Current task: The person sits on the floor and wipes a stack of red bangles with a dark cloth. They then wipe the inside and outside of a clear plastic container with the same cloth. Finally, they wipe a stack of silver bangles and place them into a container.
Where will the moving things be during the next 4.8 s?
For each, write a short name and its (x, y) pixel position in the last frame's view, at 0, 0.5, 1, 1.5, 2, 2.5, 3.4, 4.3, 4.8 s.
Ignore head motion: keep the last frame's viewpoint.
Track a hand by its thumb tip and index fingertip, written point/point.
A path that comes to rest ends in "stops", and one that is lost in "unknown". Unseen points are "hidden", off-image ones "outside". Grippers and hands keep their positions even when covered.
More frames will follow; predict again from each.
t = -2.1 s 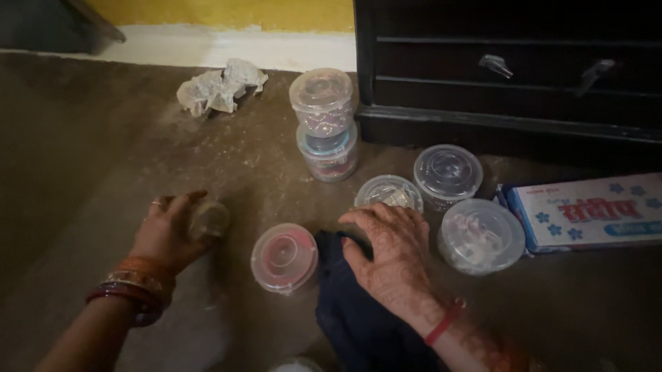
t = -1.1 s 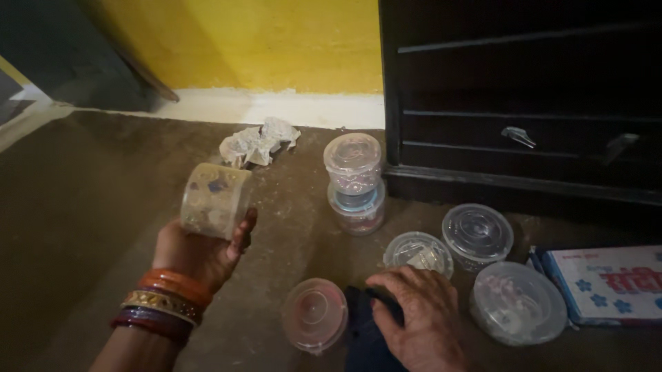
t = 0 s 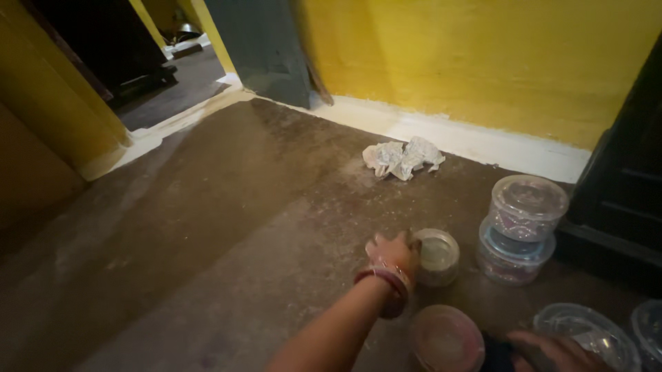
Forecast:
small clear container with gold patterned bangles: (434, 257) (439, 262) (453, 250) (456, 280) stops
clear container with red bangles: (447, 339) (447, 339) (447, 339) (447, 339) (447, 327) (447, 254) (457, 256) (472, 253) (472, 253)
clear container with green and orange bangles: hidden hidden hidden hidden hidden hidden hidden outside (477, 319)
left hand: (422, 242)/(407, 233) (442, 292)/(438, 240) (453, 248)/(444, 246) (420, 251)/(403, 265) (423, 324)/(436, 301) (453, 290)/(431, 217) (455, 309)/(423, 207) outside/(359, 334) outside/(460, 271)

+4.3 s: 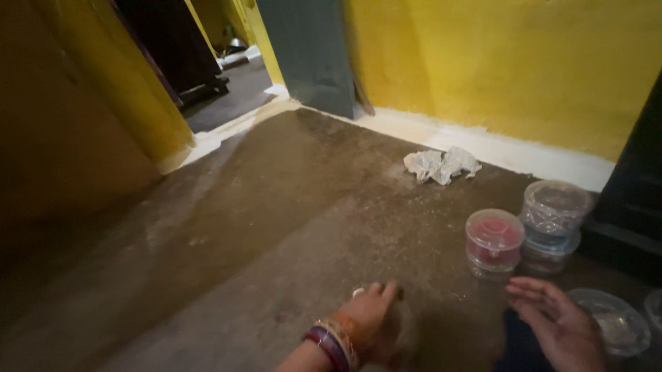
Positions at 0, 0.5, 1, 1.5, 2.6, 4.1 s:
clear container with green and orange bangles: (395, 333) (498, 289) (512, 260) (477, 210) (489, 202) (489, 202)
clear container with dark and silver bangles: (656, 310) (656, 310) (656, 310) (656, 310) (656, 310) (616, 254)
left hand: (396, 347)/(400, 294) (506, 322)/(484, 244) (523, 294)/(494, 213) (491, 229)/(461, 179) (512, 261)/(452, 222) (607, 244)/(610, 232)
right hand: (516, 296)/(514, 285) (533, 308)/(525, 274) (536, 277)/(491, 270) (534, 312)/(511, 309) (602, 288)/(593, 278) outside/(640, 249)

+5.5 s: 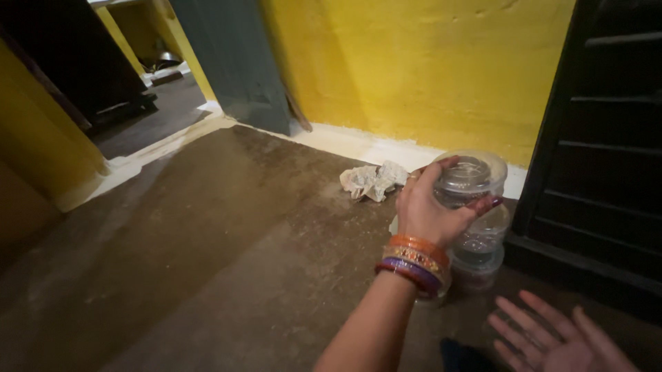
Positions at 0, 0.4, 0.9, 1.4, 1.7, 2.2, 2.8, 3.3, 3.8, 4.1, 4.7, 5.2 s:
clear container with dark and silver bangles: (468, 184) (473, 207) (411, 361) (399, 361) stops
clear container with pale jewellery: (525, 342) (525, 342) (525, 342) (527, 339) (538, 343) (485, 267) (423, 200) (433, 215) (433, 222) (437, 226) (418, 221) (418, 221)
wide clear container with white beads: outside outside outside outside outside (581, 345) (477, 189) (476, 197) (480, 202) (478, 208) (483, 207) (483, 207)
dark blue cloth: (465, 358) (465, 358) (465, 358) (465, 358) (465, 358) (465, 358) (465, 358) (465, 358) (465, 358) (465, 358) (465, 358) outside
left hand: (495, 204)/(454, 161) (501, 224)/(463, 181) outside/(400, 339) outside/(533, 321) outside/(555, 325) (493, 332)/(492, 227) (430, 242)/(428, 166) (440, 254)/(434, 179) (435, 265)/(433, 188) (444, 283)/(448, 183) outside outside
right hand: (574, 304)/(520, 297) (586, 310)/(529, 303) (618, 307)/(594, 295) outside/(632, 358) outside/(616, 361) (567, 366)/(549, 286) (466, 211)/(481, 157) (464, 213)/(485, 164) (471, 223)/(476, 178) (472, 226)/(475, 172) outside/(500, 359) outside

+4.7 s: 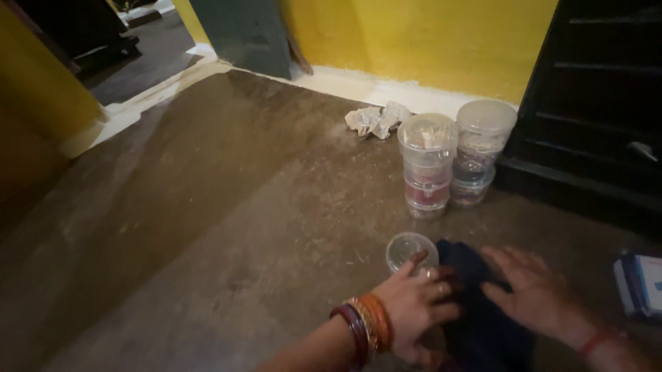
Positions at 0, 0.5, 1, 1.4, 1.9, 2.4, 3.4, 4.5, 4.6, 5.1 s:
clear container with hinged lid: hidden (426, 345) (411, 301) (451, 278) (455, 273) (457, 268) (470, 264) (476, 260) (469, 261) (461, 263)
dark blue cloth: (481, 308) (476, 311) (534, 291) (563, 273) stops
left hand: (431, 359)/(456, 310) (441, 325)/(457, 290) (422, 337)/(386, 277) (464, 313)/(415, 259) (475, 299)/(426, 266) (477, 287)/(428, 249) (476, 296)/(446, 239) (481, 298)/(459, 229) (477, 298)/(452, 230) (473, 297)/(443, 225)
right hand: (487, 290)/(488, 247) (486, 307)/(486, 285) (556, 259)/(573, 244) (458, 279)/(465, 270) (477, 267)/(479, 266) (477, 266)/(482, 270) (483, 257)/(487, 257) (499, 247)/(486, 250) (486, 249)/(478, 246) (482, 254)/(475, 242)

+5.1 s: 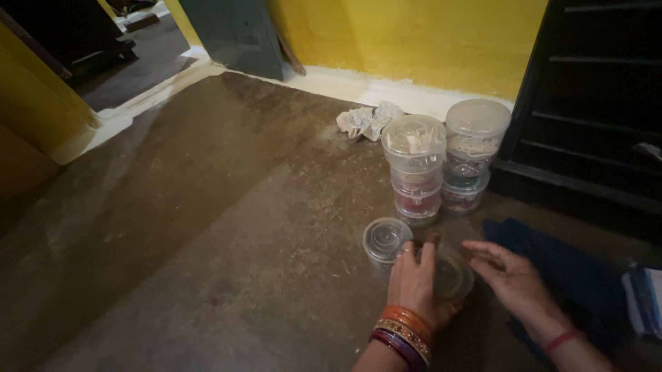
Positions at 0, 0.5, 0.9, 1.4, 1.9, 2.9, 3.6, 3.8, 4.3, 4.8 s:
clear container with hinged lid: (448, 275) (451, 252) (441, 264) (451, 262) (479, 335) stops
dark blue cloth: (564, 284) (564, 284) (564, 284) (564, 284) (564, 284) outside outside outside outside outside
stack of sparkly silver and orange bangles: hidden hidden (440, 266) (447, 264) (465, 259) (517, 245) outside outside outside outside
left hand: (463, 310)/(430, 231) (461, 256)/(450, 214) (457, 304)/(445, 280) (455, 296)/(452, 283) (477, 284)/(479, 277) (518, 271)/(539, 270) outside outside outside unknown
right hand: (473, 261)/(466, 247) (476, 241)/(467, 232) (527, 245)/(528, 232) (518, 252)/(521, 235) (527, 254)/(531, 236) (546, 331)/(560, 284) outside outside outside unknown

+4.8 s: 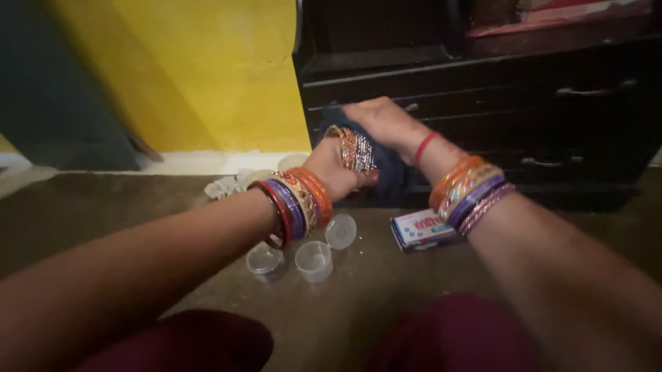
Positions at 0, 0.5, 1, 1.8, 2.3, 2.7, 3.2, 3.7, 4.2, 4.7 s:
dark blue cloth: (372, 153) (329, 171) (318, 199) (300, 246) (318, 236) (320, 229) (321, 224) (325, 222) (320, 214) (323, 259)
stack of sparkly silver and orange bangles: (353, 150) (318, 175) (291, 195) (286, 256) (316, 236) (316, 238) (323, 224) (319, 229) (317, 223) (324, 222)
left hand: (378, 175)/(376, 164) (323, 184)/(332, 179) (306, 214)/(308, 213) (300, 263)/(307, 262) (324, 256)/(328, 249) (325, 251)/(330, 252) (332, 240)/(337, 239) (327, 233)/(336, 236) (332, 237)/(336, 234) (327, 241)/(326, 228)
right hand: (344, 106)/(338, 119) (303, 152)/(300, 137) (306, 188)/(303, 170) (296, 269)/(286, 233) (320, 235)/(318, 223) (319, 231)/(317, 217) (332, 226)/(322, 214) (324, 227)/(321, 216) (319, 229)/(320, 203) (329, 218)/(320, 222)

